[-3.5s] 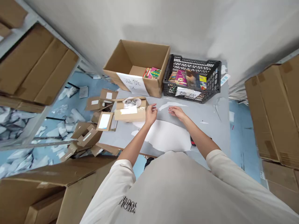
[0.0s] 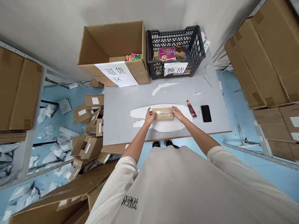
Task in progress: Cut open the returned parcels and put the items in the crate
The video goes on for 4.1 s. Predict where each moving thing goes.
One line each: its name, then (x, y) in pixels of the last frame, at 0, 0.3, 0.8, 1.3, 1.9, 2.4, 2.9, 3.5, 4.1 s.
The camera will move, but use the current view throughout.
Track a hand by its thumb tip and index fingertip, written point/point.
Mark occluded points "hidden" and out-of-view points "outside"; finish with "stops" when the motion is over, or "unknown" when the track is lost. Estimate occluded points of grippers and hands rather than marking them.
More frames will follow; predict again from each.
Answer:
small cardboard parcel with white label: (162, 114) (163, 115) (164, 113) (157, 111) (149, 111) (155, 110) (154, 111) (158, 111) (158, 112)
red and black utility knife: (191, 109) (191, 109) (191, 109) (191, 109) (191, 109) (191, 109) (189, 107) (179, 106) (156, 112)
left hand: (155, 113)/(151, 107) (154, 114)/(151, 111) (157, 114)/(154, 108) (155, 114)/(156, 112) (145, 115)/(145, 111) (155, 114)/(154, 110) (147, 115)/(146, 112) (151, 121)/(154, 115) (151, 124)/(155, 116)
right hand: (170, 108)/(170, 108) (171, 113)/(173, 111) (171, 111)/(172, 108) (166, 108)/(167, 104) (154, 113)/(156, 109) (159, 111)/(157, 110) (187, 112)/(189, 109) (180, 105)/(177, 104) (159, 112)/(157, 112)

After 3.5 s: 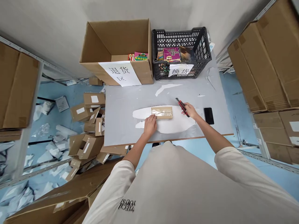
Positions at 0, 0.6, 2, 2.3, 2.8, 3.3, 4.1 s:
red and black utility knife: (183, 108) (161, 113) (178, 112) (182, 111) (179, 111) (179, 112) (180, 116)
left hand: (154, 122)/(157, 117) (154, 125)/(158, 117) (154, 125)/(157, 116) (162, 119)/(165, 113) stops
right hand: (184, 106)/(181, 105) (163, 114)/(160, 113) (179, 113)/(180, 114) (184, 110)/(184, 113) (181, 112)/(179, 112) (178, 113)/(178, 115) (179, 117)/(178, 118)

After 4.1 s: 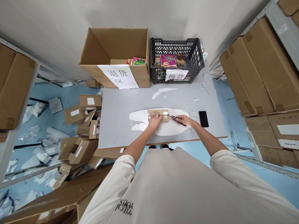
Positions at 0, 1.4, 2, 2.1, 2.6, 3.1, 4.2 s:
red and black utility knife: (176, 119) (175, 118) (174, 117) (174, 116) (173, 107) (167, 111) (172, 115)
left hand: (159, 120)/(162, 117) (158, 115)/(162, 110) (158, 115)/(161, 110) (158, 115)/(161, 111) (158, 119)/(159, 114) (155, 121)/(156, 116) (157, 123)/(159, 119)
right hand: (175, 120)/(175, 121) (175, 120)/(174, 116) (175, 118)/(173, 115) (176, 118)/(174, 114) (173, 110)/(172, 108) (166, 113)/(168, 114) (172, 116)/(173, 117)

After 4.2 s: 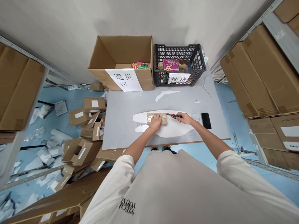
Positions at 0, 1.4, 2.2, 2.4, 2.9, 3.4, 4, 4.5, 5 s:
red and black utility knife: (175, 116) (175, 121) (175, 122) (174, 121) (174, 120) (175, 120) (173, 123) (174, 121) (173, 118)
left hand: (160, 124)/(162, 120) (159, 125)/(162, 120) (159, 125)/(163, 120) (160, 125)/(163, 120) (164, 125)/(164, 120) (164, 123)/(164, 117) (159, 118)/(161, 114) stops
right hand: (175, 118)/(176, 118) (173, 123)/(174, 124) (173, 124)/(174, 124) (174, 122)/(174, 123) (174, 121)/(174, 122) (173, 120)/(174, 122) (174, 125)/(172, 120) (174, 124)/(173, 119) (175, 121)/(173, 117)

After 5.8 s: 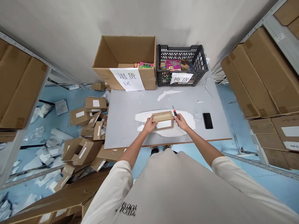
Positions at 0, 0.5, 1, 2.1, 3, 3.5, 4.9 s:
red and black utility knife: (177, 117) (177, 117) (179, 114) (167, 114) (185, 115) (185, 115) (185, 118)
left hand: (157, 122)/(154, 115) (158, 123)/(154, 116) (158, 124)/(156, 117) (157, 127)/(161, 118) (157, 127)/(160, 118) (169, 121)/(168, 116) (168, 121)/(169, 117)

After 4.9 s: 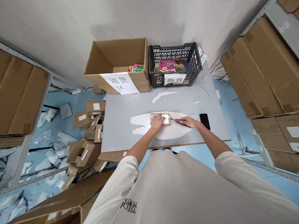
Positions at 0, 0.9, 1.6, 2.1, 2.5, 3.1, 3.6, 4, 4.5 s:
red and black utility knife: (180, 121) (177, 121) (178, 121) (177, 121) (187, 115) (166, 111) (167, 119) (174, 116) (172, 120)
left hand: (163, 124)/(164, 120) (164, 124)/(165, 120) (163, 118)/(165, 114) (162, 118)/(165, 113) (162, 119)/(164, 113) (157, 127)/(159, 122) (161, 121)/(158, 116) (159, 129)/(162, 118) (162, 127)/(162, 122)
right hand: (178, 122)/(177, 123) (176, 122)/(176, 123) (179, 124)/(177, 120) (178, 123)/(176, 119) (185, 118)/(184, 113) (167, 114)/(167, 113) (166, 121)/(169, 121) (172, 117)/(174, 118) (172, 120)/(173, 123)

